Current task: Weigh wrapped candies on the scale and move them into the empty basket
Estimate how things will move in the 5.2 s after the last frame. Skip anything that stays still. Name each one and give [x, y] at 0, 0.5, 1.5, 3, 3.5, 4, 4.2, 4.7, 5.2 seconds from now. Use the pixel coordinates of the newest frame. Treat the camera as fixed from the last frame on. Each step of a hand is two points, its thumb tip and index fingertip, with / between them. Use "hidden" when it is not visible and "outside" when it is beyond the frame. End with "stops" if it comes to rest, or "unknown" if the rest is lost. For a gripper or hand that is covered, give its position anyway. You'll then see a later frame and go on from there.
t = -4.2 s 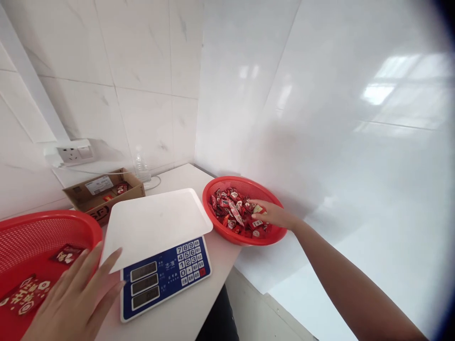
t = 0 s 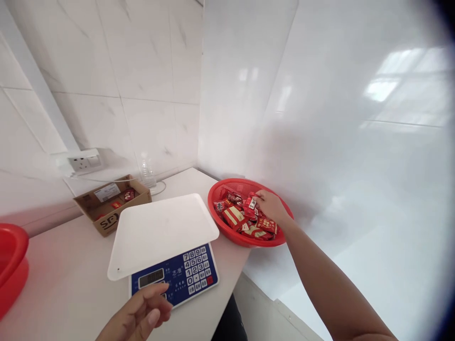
plain red wrapped candy: [250, 207] [217, 199] [162, 223] [163, 221] [158, 226] stops
dark red candy with white patch: hidden hidden hidden hidden hidden [230, 197] [200, 212] [182, 229] [182, 229]
small orange-red candy: hidden hidden hidden hidden hidden hidden [204, 226] [193, 211] [254, 223]
right hand: [255, 197]/[254, 201] [222, 187]/[223, 188] [255, 204]/[251, 197] [238, 213]/[237, 211] [235, 211]/[236, 211] [227, 196]/[226, 193] [193, 221]/[193, 212] [190, 213]/[188, 210] [249, 225]/[249, 217]

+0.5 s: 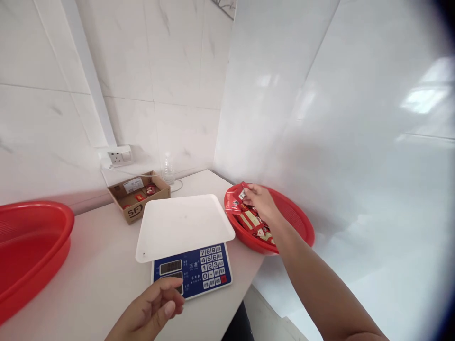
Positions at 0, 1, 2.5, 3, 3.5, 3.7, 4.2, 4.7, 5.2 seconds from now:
plain red wrapped candy: [235, 200] [184, 216] [183, 215] [178, 219] stops
dark red candy with white patch: hidden hidden hidden hidden [248, 199] [218, 211] [200, 225] stops
small orange-red candy: hidden hidden hidden hidden hidden [223, 224] [213, 209] [272, 228] [267, 232]
left hand: [173, 296]/[182, 285] [179, 225]/[185, 220] [188, 217]/[185, 211] [181, 302]/[186, 291] [190, 311]/[197, 303] [190, 312]/[198, 306] [159, 328]/[170, 317] [167, 332]/[178, 320] outside/[181, 339]
right hand: [242, 188]/[243, 190] [273, 209]/[270, 202] [255, 217]/[253, 215] [251, 214]/[252, 215] [246, 198]/[245, 195] [213, 218]/[212, 210] [210, 210]/[207, 207] [267, 229]/[267, 222] [264, 233]/[265, 227]

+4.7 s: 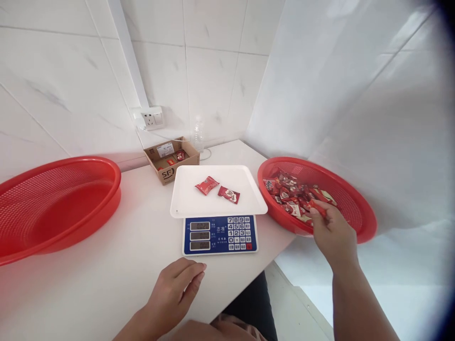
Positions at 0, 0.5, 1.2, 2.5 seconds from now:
small orange-red candy: [318, 208] [307, 212] [307, 213] [240, 185]
left hand: [198, 275]/[207, 270] [199, 288]/[209, 284] [195, 301]/[206, 294] [192, 258]/[199, 253]
right hand: [311, 209]/[311, 201] [305, 212]/[305, 206] [305, 213]/[304, 207] [242, 184]/[239, 180]

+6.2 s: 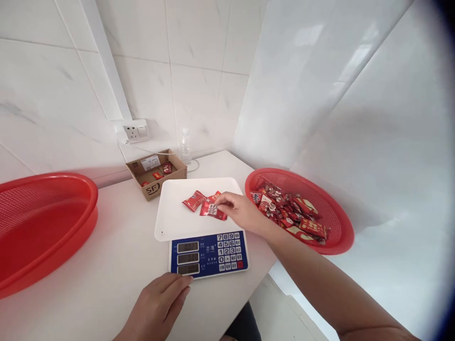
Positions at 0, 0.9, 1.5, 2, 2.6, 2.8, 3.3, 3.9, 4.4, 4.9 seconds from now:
red candy with white label: [210, 207] [198, 217] stops
left hand: [186, 289]/[193, 281] [180, 290]/[189, 283] [180, 290]/[190, 283] [184, 291]/[192, 284] [191, 292]/[194, 282] [191, 294]/[194, 282] [193, 294]/[197, 282] [193, 294]/[196, 281] [192, 293]/[197, 282] [179, 295]/[187, 285]
right hand: [220, 206]/[215, 206] [210, 222]/[201, 217] [281, 209]/[276, 206] [269, 217]/[271, 211] [280, 208]/[276, 204] [281, 199]/[277, 197] [287, 188]/[285, 184] [283, 195]/[281, 184] [282, 190]/[280, 183] [263, 182]/[260, 176]

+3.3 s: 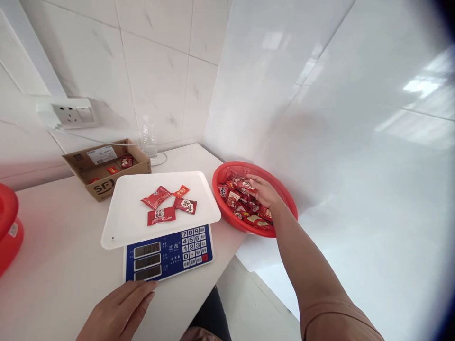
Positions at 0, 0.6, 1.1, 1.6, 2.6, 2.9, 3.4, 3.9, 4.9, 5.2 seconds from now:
large red perforated basket: [6, 216] [6, 216] [6, 216] [6, 216] [6, 216] [6, 216] [6, 216] [6, 216] outside outside
red candy with white label: hidden hidden hidden [231, 177] [175, 195] [171, 209] stops
small orange-red candy: hidden hidden hidden hidden [182, 186] [192, 198] [217, 204] [238, 210] hidden hidden
left hand: [149, 303]/[155, 287] [149, 302]/[155, 286] [147, 302]/[155, 288] [129, 310]/[141, 295] [128, 314]/[142, 300] [134, 309]/[146, 297] [130, 312]/[145, 297] [134, 309]/[147, 296] outside [34, 302]/[36, 268]
right hand: [249, 181]/[247, 177] [245, 188]/[244, 177] [244, 183]/[244, 176] [227, 176]/[225, 170] [181, 181]/[186, 177] [189, 189]/[187, 185] [179, 208]/[174, 204] [230, 209]/[231, 198] [227, 212]/[226, 206] [227, 212]/[226, 206]

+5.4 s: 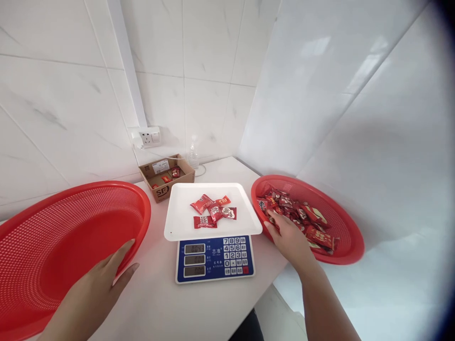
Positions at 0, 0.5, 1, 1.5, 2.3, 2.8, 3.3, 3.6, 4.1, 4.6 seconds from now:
large red perforated basket: [71, 253] [64, 254] stops
red candy with white label: [215, 211] [214, 213] [206, 227] [211, 226] [211, 226] [210, 226] [209, 231] [206, 227] [204, 234] [156, 252]
left hand: [129, 263]/[131, 239] [129, 267]/[131, 242] [195, 231]/[196, 217] [202, 223]/[203, 231] [203, 221]/[201, 231] [200, 222]/[201, 233] [214, 238]/[217, 220] [210, 228]/[203, 216] [197, 222]/[195, 232] [111, 217]/[99, 208]
right hand: [268, 221]/[266, 211] [219, 218]/[208, 212] [213, 231]/[206, 217] [225, 222]/[222, 223] [227, 218]/[225, 225] [224, 228]/[226, 239] [216, 234]/[216, 244] [222, 227]/[221, 229] [215, 233]/[225, 246] [211, 227]/[207, 218]

